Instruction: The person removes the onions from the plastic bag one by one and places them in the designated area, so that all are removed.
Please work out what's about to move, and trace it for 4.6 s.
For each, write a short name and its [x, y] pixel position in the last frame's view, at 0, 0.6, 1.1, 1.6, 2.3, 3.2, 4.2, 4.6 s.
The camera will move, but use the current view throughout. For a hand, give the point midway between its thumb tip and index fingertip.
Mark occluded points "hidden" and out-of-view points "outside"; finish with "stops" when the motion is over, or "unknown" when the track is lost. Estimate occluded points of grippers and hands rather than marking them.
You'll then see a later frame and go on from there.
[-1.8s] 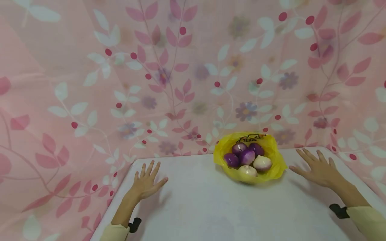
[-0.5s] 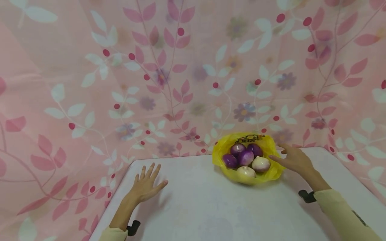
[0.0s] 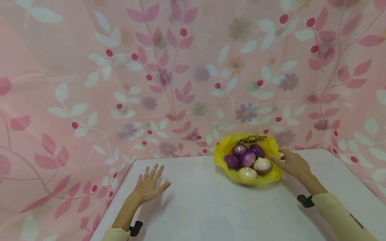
left hand: [164, 175] [166, 174] [179, 168] [195, 161] [216, 155] [229, 157] [233, 164] [233, 164]

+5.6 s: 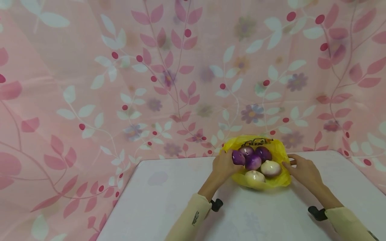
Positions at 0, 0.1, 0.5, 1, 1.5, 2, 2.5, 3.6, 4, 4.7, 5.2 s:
purple onion: [238, 158] [236, 157] [227, 156] [214, 155] [203, 158] [196, 165] [194, 170] stops
left hand: [237, 161] [235, 160] [227, 157] [214, 156] [203, 160] [196, 166] [193, 173] [192, 171] [200, 167] [213, 162] [227, 164]

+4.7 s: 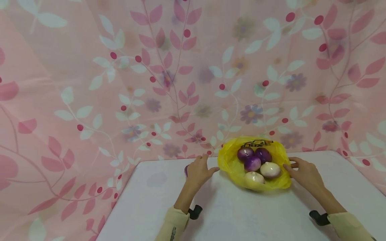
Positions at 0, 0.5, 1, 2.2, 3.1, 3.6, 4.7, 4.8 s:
white onion: [254, 179] [254, 179] [254, 179] [254, 179] [256, 181] [254, 179] [235, 166] [232, 164]
left hand: [212, 163] [226, 164] [235, 166] [251, 177] [256, 185] [254, 183] [235, 167] [232, 165]

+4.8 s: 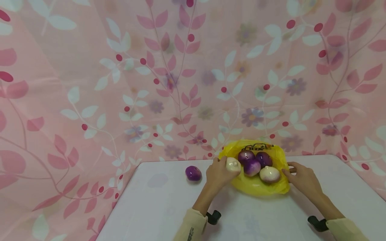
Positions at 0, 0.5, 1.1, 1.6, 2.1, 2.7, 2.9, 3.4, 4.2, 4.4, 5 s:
white onion: [233, 165] [219, 160] [203, 158] [189, 158] [179, 160] [173, 169] [173, 171] [173, 174] stops
left hand: [233, 166] [219, 160] [203, 158] [189, 158] [179, 161] [172, 170] [172, 172] [172, 176] [172, 175] [171, 176] [167, 171]

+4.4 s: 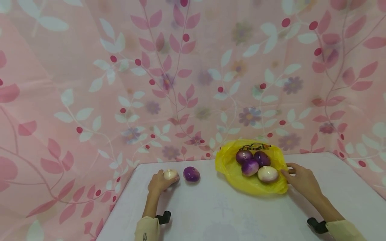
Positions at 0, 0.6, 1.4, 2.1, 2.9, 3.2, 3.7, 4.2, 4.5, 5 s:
left hand: [169, 177] [165, 172] [183, 162] [206, 163] [225, 165] [230, 165] [240, 166] [244, 166] [247, 166] [252, 171]

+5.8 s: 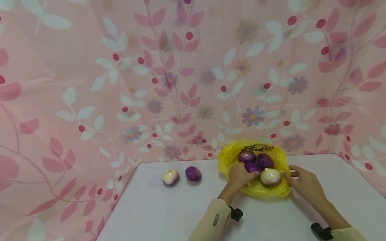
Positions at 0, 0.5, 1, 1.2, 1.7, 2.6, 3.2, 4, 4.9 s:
purple onion with pale patch: [252, 169] [248, 168] [242, 167] [239, 167] [231, 166] [211, 160] [196, 157] [177, 157] [158, 163]
left hand: [253, 174] [249, 171] [242, 169] [238, 169] [231, 166] [212, 161] [196, 157] [176, 157] [157, 163]

